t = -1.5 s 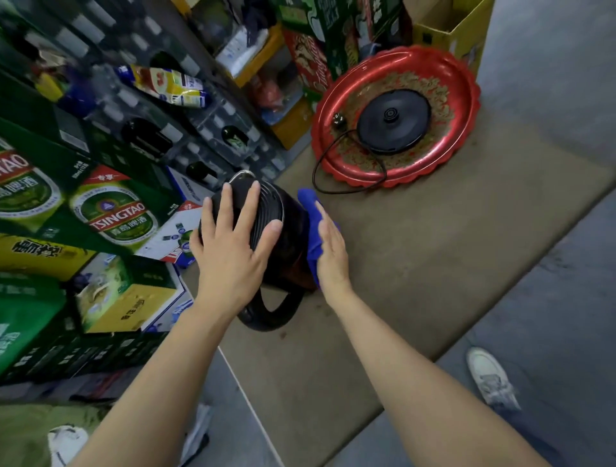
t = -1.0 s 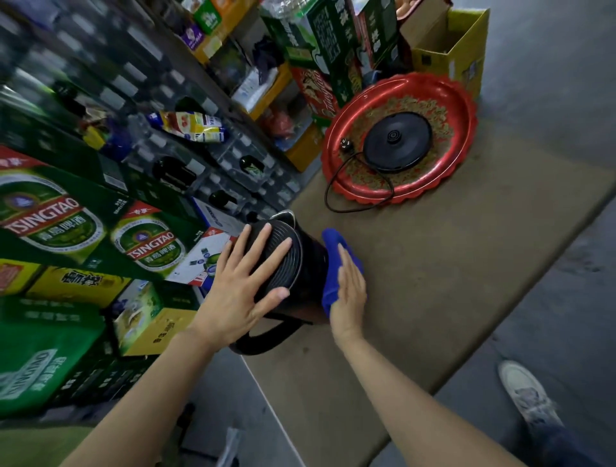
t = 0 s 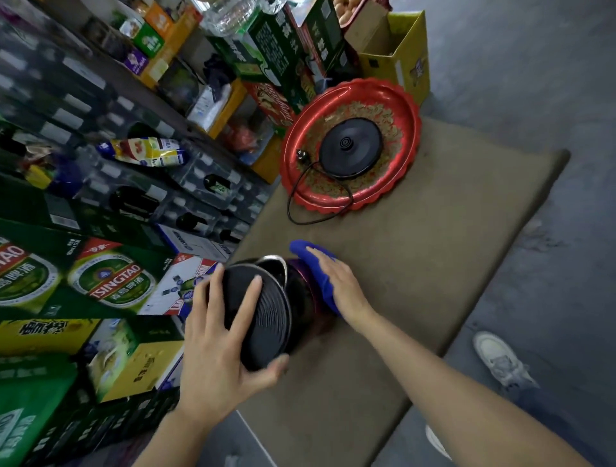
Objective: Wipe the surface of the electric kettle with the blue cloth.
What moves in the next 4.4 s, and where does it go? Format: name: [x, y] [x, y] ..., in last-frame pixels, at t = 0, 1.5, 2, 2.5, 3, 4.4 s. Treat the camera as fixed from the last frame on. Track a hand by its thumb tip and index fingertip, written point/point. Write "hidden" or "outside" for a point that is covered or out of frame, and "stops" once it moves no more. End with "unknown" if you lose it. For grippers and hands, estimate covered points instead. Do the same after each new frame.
black and red electric kettle: [271, 308] [336, 341] [266, 293] [222, 286] [202, 303] [207, 294]
blue cloth: [314, 270] [273, 290] [325, 270] [261, 255] [203, 285] [261, 292]
left hand: [285, 348]/[254, 276] [370, 381]/[376, 320] [293, 321]/[256, 256] [238, 275]/[197, 241] [168, 311]/[169, 288] [227, 340]/[172, 305]
right hand: [315, 266]/[303, 255] [266, 307]/[265, 322] [277, 253]/[280, 277] [250, 250]/[256, 236] [178, 318]/[168, 294] [248, 305]/[271, 274]

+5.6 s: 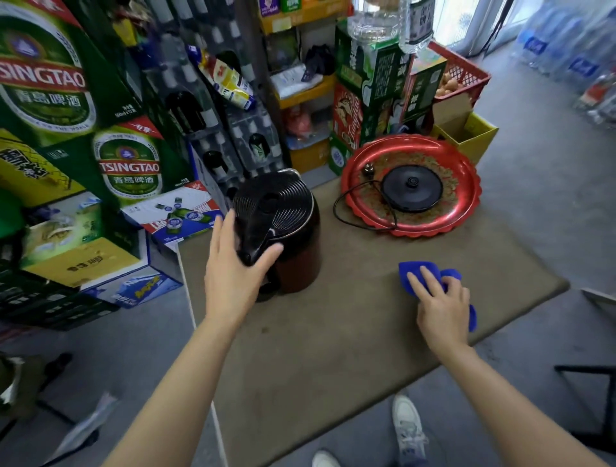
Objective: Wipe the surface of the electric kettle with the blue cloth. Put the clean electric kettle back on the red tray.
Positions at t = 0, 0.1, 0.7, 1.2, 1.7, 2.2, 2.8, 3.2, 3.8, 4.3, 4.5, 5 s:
black and red electric kettle: [279, 231] [279, 231] [296, 225] [411, 138] [428, 134] [429, 138] [430, 140] [428, 143] [428, 143] [410, 157] [363, 171] [251, 217]
blue cloth: [435, 289] [450, 283] [445, 288] stops
round red tray: [411, 186] [411, 186] [411, 186] [411, 186] [411, 186] [411, 186] [411, 186] [411, 186] [411, 186] [394, 213] [354, 225] [262, 263]
left hand: [278, 243]/[232, 208] [272, 267]/[230, 237] [275, 245]/[258, 227] [399, 143]/[382, 122] [428, 126]/[410, 114] [441, 150]/[430, 133] [446, 155]/[426, 138] [404, 156]/[389, 139] [355, 172]/[340, 160] [332, 207]/[314, 191] [292, 228]/[271, 213] [202, 281]/[174, 272]
right hand: [432, 304]/[417, 279] [447, 297]/[432, 275] [336, 270]/[358, 231] [417, 167]/[463, 123] [441, 144]/[470, 107] [444, 162]/[471, 120] [449, 162]/[475, 120] [450, 164]/[476, 123] [465, 192]/[488, 183] [446, 199]/[449, 184] [408, 201]/[409, 184] [313, 223]/[310, 202]

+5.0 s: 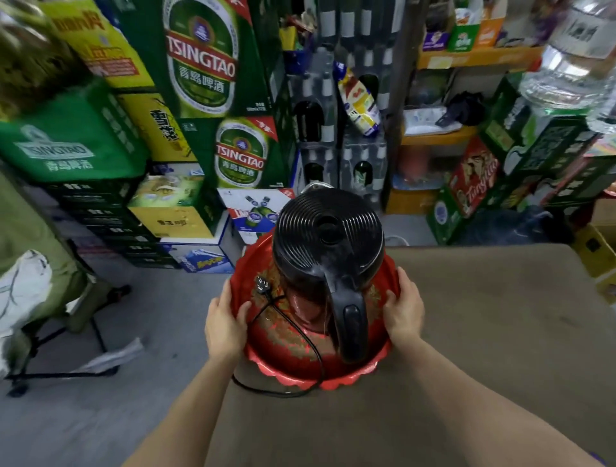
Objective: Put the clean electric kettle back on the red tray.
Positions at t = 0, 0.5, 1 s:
black and red electric kettle: [327, 265] [314, 251] [313, 255]
round red tray: [316, 310] [283, 293] [284, 294]
right hand: [392, 291]/[397, 266] [368, 275]/[376, 261] [375, 298]/[385, 282]

